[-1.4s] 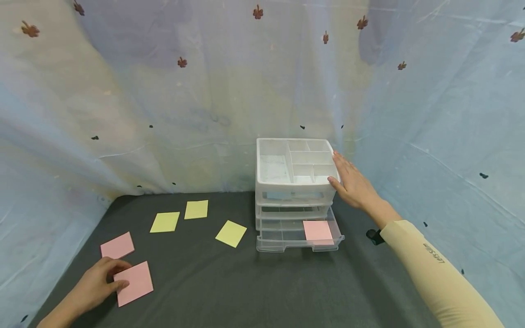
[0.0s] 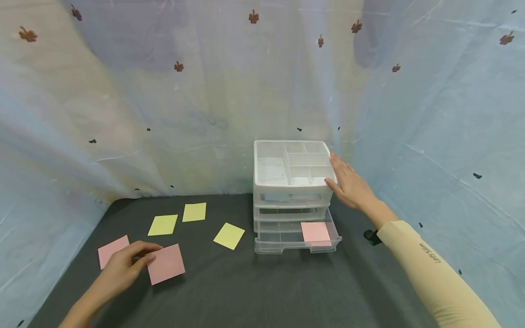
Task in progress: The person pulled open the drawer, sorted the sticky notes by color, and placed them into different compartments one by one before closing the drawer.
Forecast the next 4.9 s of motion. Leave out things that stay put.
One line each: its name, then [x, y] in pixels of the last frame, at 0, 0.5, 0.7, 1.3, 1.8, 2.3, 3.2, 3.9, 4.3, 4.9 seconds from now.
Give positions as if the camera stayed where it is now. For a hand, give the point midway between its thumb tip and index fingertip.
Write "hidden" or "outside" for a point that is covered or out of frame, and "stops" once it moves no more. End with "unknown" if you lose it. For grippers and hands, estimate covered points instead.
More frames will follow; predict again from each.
pink sticky note pad: [166, 264] [191, 249] [202, 246] [234, 235] [260, 227] [281, 220] [292, 230] stops
left hand: [155, 253] [181, 240] [191, 236] [224, 226] [251, 217] [273, 210] [287, 221] [286, 222] [285, 223] [283, 225]

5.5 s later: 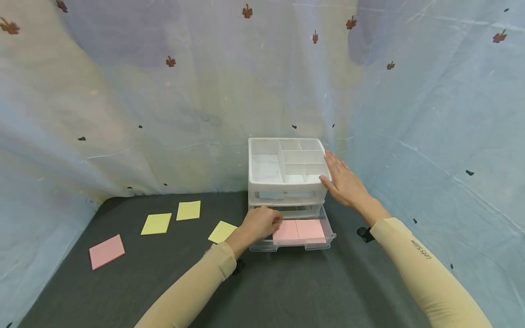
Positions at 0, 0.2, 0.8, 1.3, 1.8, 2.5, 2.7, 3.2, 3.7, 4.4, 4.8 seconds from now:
left hand: [279, 222] [279, 222] [274, 217] [252, 206] [216, 196] [159, 200] [143, 204] [123, 215] [105, 231] [100, 246] [101, 251]

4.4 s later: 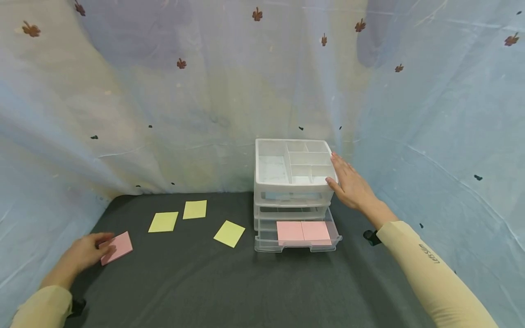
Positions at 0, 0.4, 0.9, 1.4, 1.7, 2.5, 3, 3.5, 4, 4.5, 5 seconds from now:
pink sticky note pad: [116, 248] [115, 248] [116, 248] [115, 249] [114, 251] [114, 252] [124, 246] [147, 236] [170, 233] [188, 226] [215, 220]
left hand: [109, 242] [111, 247] [110, 247] [109, 247] [106, 246] [100, 243] [111, 237] [134, 227] [156, 223] [177, 218] [205, 211]

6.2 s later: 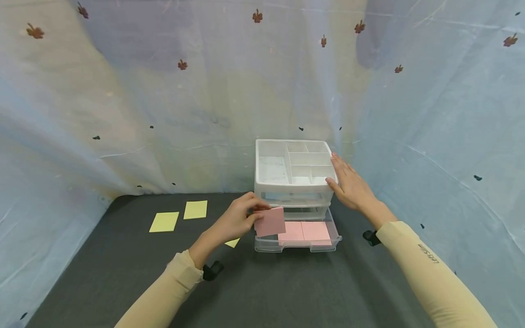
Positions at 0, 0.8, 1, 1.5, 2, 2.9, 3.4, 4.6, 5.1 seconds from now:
left hand: [264, 215] [275, 224] [276, 224] [273, 224] [272, 221] [271, 227] [276, 224] [303, 252] [304, 258]

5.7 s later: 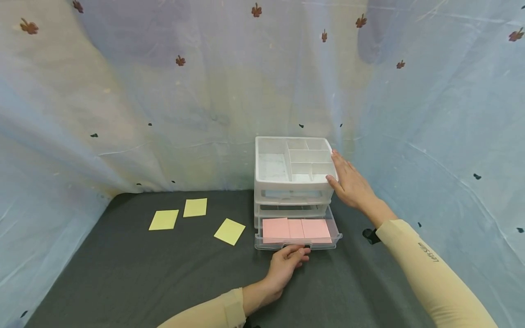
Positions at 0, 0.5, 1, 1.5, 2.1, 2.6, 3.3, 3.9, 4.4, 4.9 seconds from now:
clear plastic drawer: [297, 233] [296, 233] [297, 232] [296, 228] [294, 221] [293, 215] [292, 211] stops
left hand: [302, 250] [300, 246] [301, 244] [300, 239] [298, 230] [296, 222] [294, 214] [294, 211] [293, 214] [290, 223]

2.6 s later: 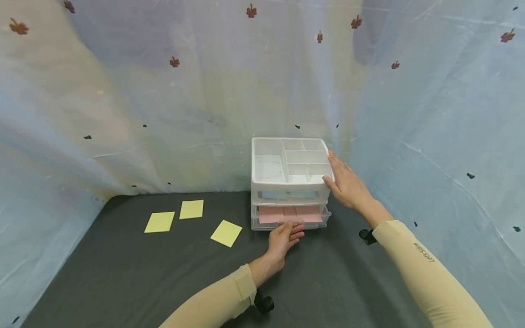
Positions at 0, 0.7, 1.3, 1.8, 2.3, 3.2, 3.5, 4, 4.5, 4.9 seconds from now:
left hand: [293, 223] [291, 215] [291, 212] [290, 215] [287, 223] [278, 223] [279, 223] [282, 228] [283, 236] [283, 243]

